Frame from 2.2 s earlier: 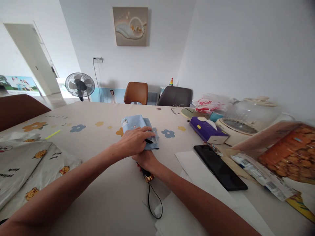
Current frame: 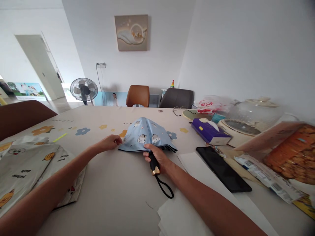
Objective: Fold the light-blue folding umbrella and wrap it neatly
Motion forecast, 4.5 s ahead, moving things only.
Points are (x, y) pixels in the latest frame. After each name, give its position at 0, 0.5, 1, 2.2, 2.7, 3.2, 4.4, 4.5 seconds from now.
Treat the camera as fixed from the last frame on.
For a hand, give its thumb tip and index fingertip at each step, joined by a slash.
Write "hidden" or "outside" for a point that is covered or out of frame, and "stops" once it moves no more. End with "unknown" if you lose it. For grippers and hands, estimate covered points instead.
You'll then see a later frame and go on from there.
left hand: (116, 145)/(121, 144) (146, 136)/(145, 127) unknown
right hand: (145, 145)/(148, 148) (143, 146)/(145, 150) (139, 154)/(141, 155) (138, 154)/(134, 153) (138, 149)/(139, 151) (140, 144)/(140, 150) (138, 152)/(139, 153) (138, 152)/(139, 153)

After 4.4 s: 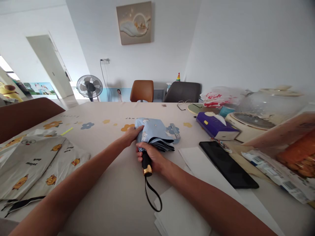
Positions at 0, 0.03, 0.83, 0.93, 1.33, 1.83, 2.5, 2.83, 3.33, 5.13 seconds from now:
light-blue folding umbrella: (150, 137) (149, 137) (149, 141) (149, 140) (143, 134) (141, 135) (146, 132) (149, 132) (150, 134) (143, 135)
left hand: (145, 125)/(143, 128) (145, 126)/(142, 127) (147, 133)/(158, 125) (143, 127)/(154, 120) (114, 126)/(123, 117) (104, 141)/(111, 131) (109, 139)/(113, 134) (133, 133)/(137, 127) (147, 113)/(144, 106) (137, 119)/(138, 121)
right hand: (137, 145)/(138, 146) (137, 145)/(139, 146) (133, 151)/(135, 152) (131, 150)/(134, 151) (136, 142)/(138, 145) (138, 141)/(139, 144) (142, 141)/(145, 142) (140, 141)/(142, 143) (139, 146)/(139, 149) (133, 147)/(134, 150)

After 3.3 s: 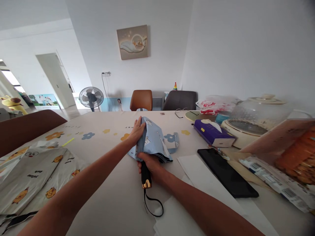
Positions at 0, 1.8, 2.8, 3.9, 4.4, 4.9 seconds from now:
light-blue folding umbrella: (149, 143) (142, 145) (144, 149) (142, 150) (143, 148) (139, 145)
left hand: (145, 123)/(142, 116) (135, 129)/(136, 130) (134, 132)/(129, 127) (142, 151)/(148, 153) (127, 136)/(130, 131) (108, 151)/(108, 152)
right hand: (137, 156)/(138, 159) (131, 157)/(133, 160) (129, 159)/(132, 161) (126, 166)/(130, 166) (129, 160)/(133, 161) (134, 153)/(136, 158)

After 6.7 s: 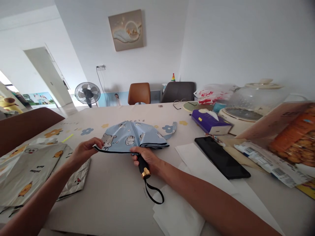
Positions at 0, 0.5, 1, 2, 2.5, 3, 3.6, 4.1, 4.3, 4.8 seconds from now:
left hand: (103, 148)/(100, 149) (118, 140)/(119, 138) (136, 126)/(132, 130) (125, 118)/(124, 118) (125, 116)/(124, 117) (123, 115)/(121, 116) (126, 116)/(127, 120) (126, 118)/(131, 119) (123, 116)/(130, 118) (127, 118)/(133, 120)
right hand: (131, 150)/(135, 151) (127, 151)/(131, 153) (126, 152)/(130, 156) (125, 154)/(123, 154) (124, 156)/(121, 154) (123, 154)/(124, 150) (127, 148)/(132, 150) (128, 145)/(129, 145) (125, 148)/(125, 148) (129, 146)/(124, 145)

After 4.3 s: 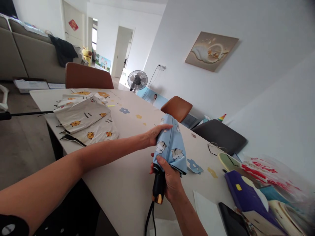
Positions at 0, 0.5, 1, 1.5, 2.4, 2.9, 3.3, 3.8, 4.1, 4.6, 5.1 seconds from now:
light-blue folding umbrella: (168, 149) (168, 152) (166, 152) (158, 152) (170, 159) (173, 162) (172, 157) (166, 150) (165, 150) (166, 151) (170, 151)
left hand: (173, 126)/(175, 131) (175, 130)/(177, 135) (169, 129)/(167, 130) (152, 113)/(149, 113) (189, 173)/(196, 165) unknown
right hand: (159, 156)/(156, 154) (164, 158)/(156, 151) (159, 160)/(155, 155) (149, 166)/(150, 174) unknown

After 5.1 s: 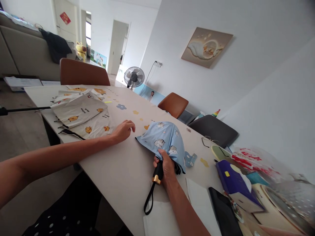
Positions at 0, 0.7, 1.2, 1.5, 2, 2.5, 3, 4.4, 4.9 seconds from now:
light-blue folding umbrella: (165, 142) (167, 145) (168, 145) (164, 144) (165, 142) (164, 141) (158, 137) (152, 146) (156, 147)
left hand: (130, 130)/(135, 133) (174, 128)/(170, 119) (171, 139)/(163, 126) (172, 134)/(167, 131) (170, 132)/(168, 130) (169, 128)/(168, 132) (161, 126)/(161, 127) (151, 121)/(151, 122) (156, 123)/(155, 127)
right hand: (159, 148)/(161, 155) (158, 149)/(158, 155) (156, 150)/(156, 156) (153, 150)/(153, 159) (151, 149)/(152, 155) (164, 148)/(151, 140) (164, 146)/(157, 144) (144, 154)/(143, 158) (145, 154)/(146, 158)

